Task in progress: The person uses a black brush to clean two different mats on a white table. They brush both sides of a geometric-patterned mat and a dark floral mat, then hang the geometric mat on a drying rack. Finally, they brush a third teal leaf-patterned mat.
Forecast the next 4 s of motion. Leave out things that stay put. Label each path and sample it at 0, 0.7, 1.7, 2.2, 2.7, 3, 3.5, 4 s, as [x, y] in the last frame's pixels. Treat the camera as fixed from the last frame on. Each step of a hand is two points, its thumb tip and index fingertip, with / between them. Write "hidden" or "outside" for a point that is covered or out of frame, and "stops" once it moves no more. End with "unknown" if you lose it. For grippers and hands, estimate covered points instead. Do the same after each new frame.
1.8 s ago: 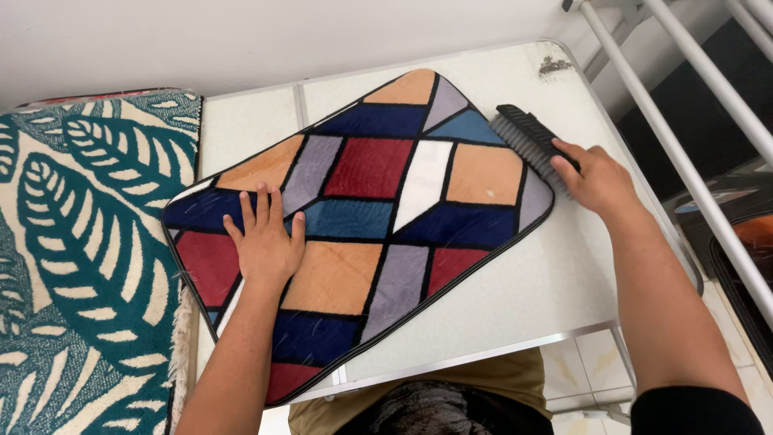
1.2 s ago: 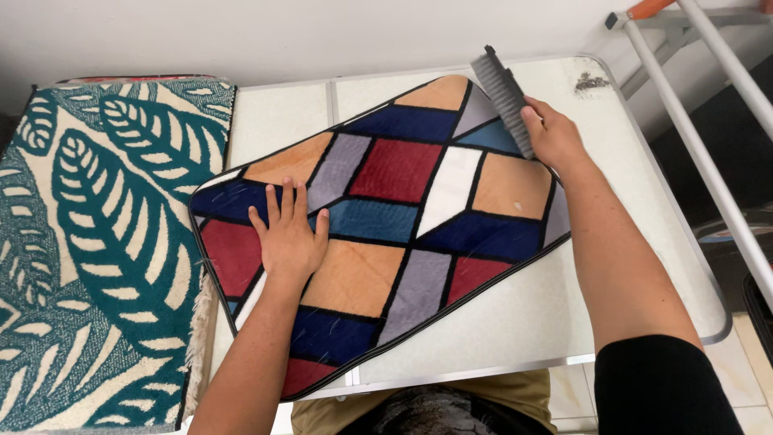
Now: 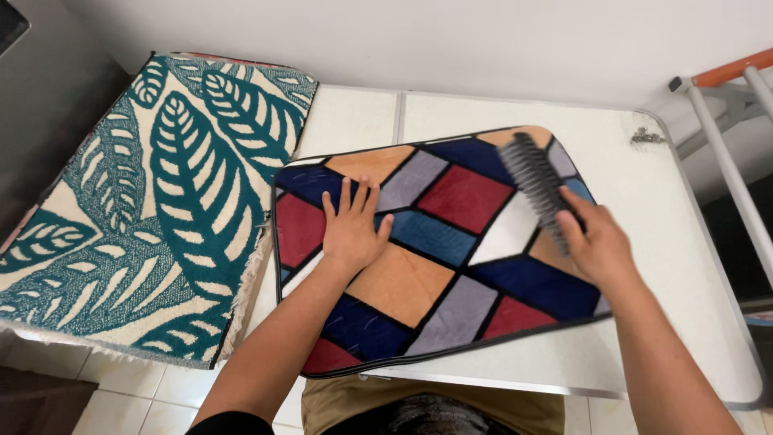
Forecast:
geometric-patterned mat: [435, 239] [458, 246] [441, 229] [450, 217] [424, 228] [416, 231] [407, 252] [407, 252]
black hand brush: [540, 187] [456, 218] [517, 163] [520, 137] [545, 138] [451, 189] [451, 208] [441, 182]
left hand: [390, 218]/[373, 182] [488, 407]/[493, 349] [454, 329]/[448, 273] [419, 278]/[407, 259] [417, 276]/[417, 237] [418, 246]/[400, 239] [387, 228]/[376, 227] [343, 184]/[308, 157]
right hand: [559, 214]/[564, 187] [486, 239]/[476, 210] [526, 182]/[536, 161] [521, 159]/[534, 139] [540, 161]/[554, 143] [478, 216]/[476, 188] [475, 240]/[475, 210] [463, 213]/[469, 188]

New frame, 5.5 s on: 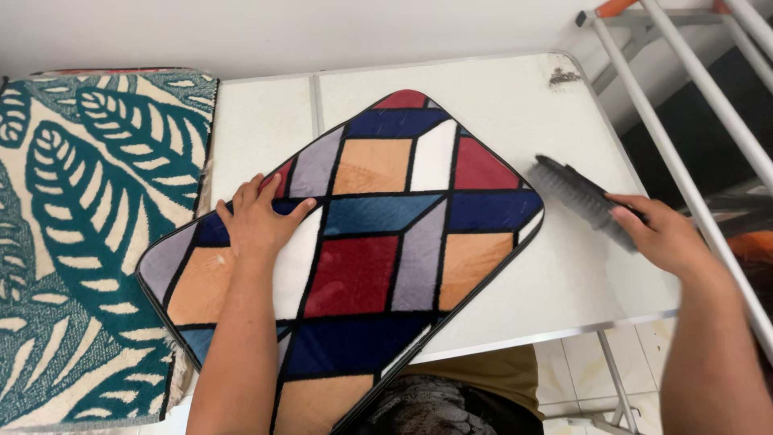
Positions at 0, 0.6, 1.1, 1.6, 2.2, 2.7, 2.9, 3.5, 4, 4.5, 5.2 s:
black hand brush: [582, 199] [567, 232] [490, 198] [400, 256] [365, 201] [328, 157] [450, 99] [424, 162] [500, 166] [555, 154] [518, 155]
left hand: [315, 206]/[274, 179] [307, 204]/[270, 179] [307, 205]/[272, 177] [301, 203]/[273, 178] [200, 194]/[205, 167] [191, 195]/[180, 171] [209, 188]/[188, 170] [253, 182]/[219, 161] [302, 195]/[281, 166] [331, 206]/[310, 173] [330, 205]/[310, 172]
right hand: [612, 211]/[609, 196] [584, 257]/[593, 240] [523, 234]/[522, 196] [447, 284]/[429, 257] [413, 218]/[400, 193] [359, 177]/[353, 154] [463, 110]/[470, 99] [459, 197]/[453, 167] [521, 192]/[523, 166] [578, 176]/[579, 156] [540, 175]/[542, 165]

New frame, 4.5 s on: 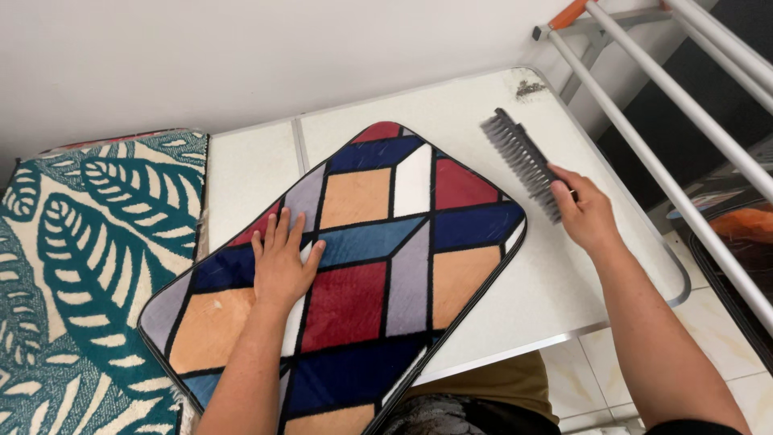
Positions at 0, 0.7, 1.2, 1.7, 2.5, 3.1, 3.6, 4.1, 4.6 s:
black hand brush: [527, 163] [493, 169] [566, 188] [601, 212] [531, 171] [470, 153] [535, 156] [539, 159] [551, 118]
left hand: [321, 241]/[298, 212] [320, 240]/[297, 212] [323, 240]/[300, 212] [324, 239]/[300, 212] [322, 240]/[298, 211] [321, 242]/[299, 214] [319, 241]/[296, 212] [364, 265]/[352, 231] [379, 278]/[364, 243]
right hand: [551, 182]/[550, 162] [517, 185]/[518, 174] [593, 215]/[594, 197] [621, 247]/[630, 223] [546, 189]/[558, 177] [488, 153]/[495, 148] [554, 182]/[556, 159] [556, 189]/[564, 169] [566, 141]/[573, 123]

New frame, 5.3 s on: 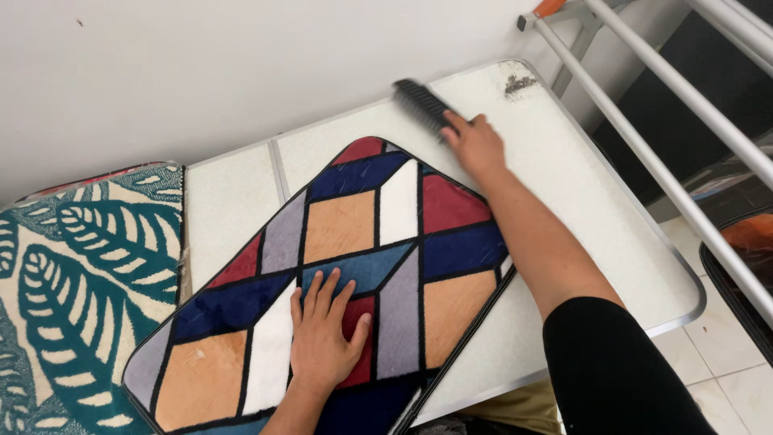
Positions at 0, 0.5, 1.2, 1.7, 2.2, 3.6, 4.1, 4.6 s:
black hand brush: [428, 112] [520, 138] [605, 272] [532, 141] [469, 107] [400, 179] [331, 239] [266, 290]
left hand: [367, 317]/[351, 284] [365, 319]/[348, 287] [370, 316]/[353, 283] [370, 315]/[354, 284] [369, 314]/[354, 283] [323, 304]/[318, 272] [220, 297]/[182, 274] [172, 312]/[167, 296]
right hand: [444, 135]/[447, 115] [528, 164]/[540, 144] [662, 281]/[648, 253] [576, 134]/[547, 113] [505, 122]/[494, 93] [415, 206]/[415, 174] [369, 269]/[355, 239] [313, 295]/[296, 270]

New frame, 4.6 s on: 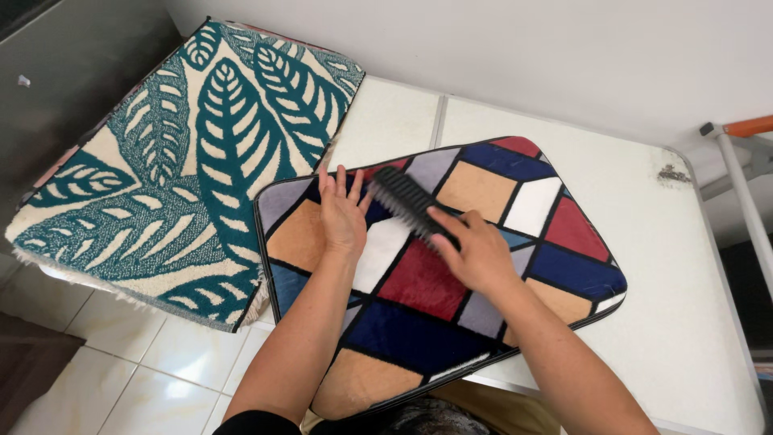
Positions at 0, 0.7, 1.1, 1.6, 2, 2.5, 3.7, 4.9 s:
geometric-patterned mat: [429, 256] [429, 256] [429, 256] [406, 255] [408, 263] [432, 88] [482, 29] [472, 106]
black hand brush: [413, 208] [494, 203] [648, 220] [711, 243] stops
left hand: [331, 181]/[322, 168] [348, 186]/[318, 170] [387, 199]/[363, 163] [281, 238]/[260, 218] [267, 294]/[241, 293] [259, 214]/[213, 181] [328, 173]/[331, 169] [369, 195]/[359, 201]
right hand: [443, 236]/[441, 208] [502, 228]/[500, 205] [612, 247]/[628, 231] [579, 249]/[579, 232] [564, 246]/[608, 232] [641, 220]/[692, 192] [604, 196]/[590, 224] [548, 200]/[562, 228]

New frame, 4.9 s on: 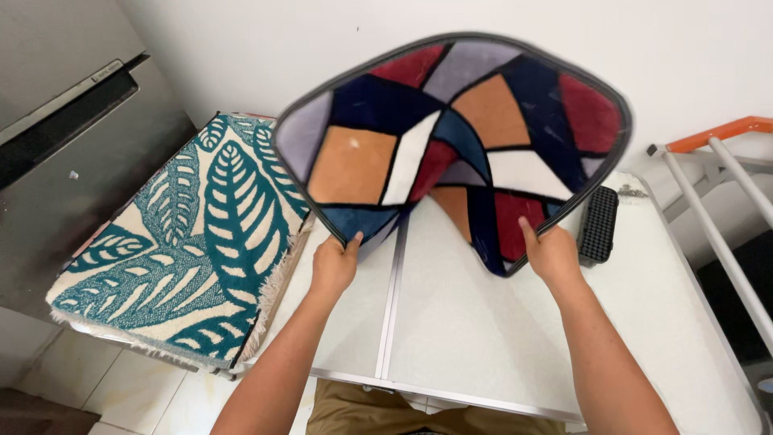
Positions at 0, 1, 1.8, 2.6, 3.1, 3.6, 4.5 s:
geometric-patterned mat: [444, 151] [391, 169] [404, 255] [437, 216] [427, 268] [424, 261] [407, 272]
black hand brush: [598, 225] [598, 225] [598, 225] [598, 225] [598, 225] [598, 225] [567, 212]
left hand: [360, 233]/[352, 240] [367, 241]/[335, 244] [333, 271]/[304, 245] [331, 238]/[317, 212] [346, 281]/[337, 267] [339, 249]/[329, 219] [367, 269]/[351, 243]
right hand: [520, 224]/[537, 248] [530, 281]/[526, 261] [524, 265]/[521, 250] [604, 247]/[609, 226] [534, 283]/[536, 277] [534, 260]/[539, 254] [586, 245]/[601, 237]

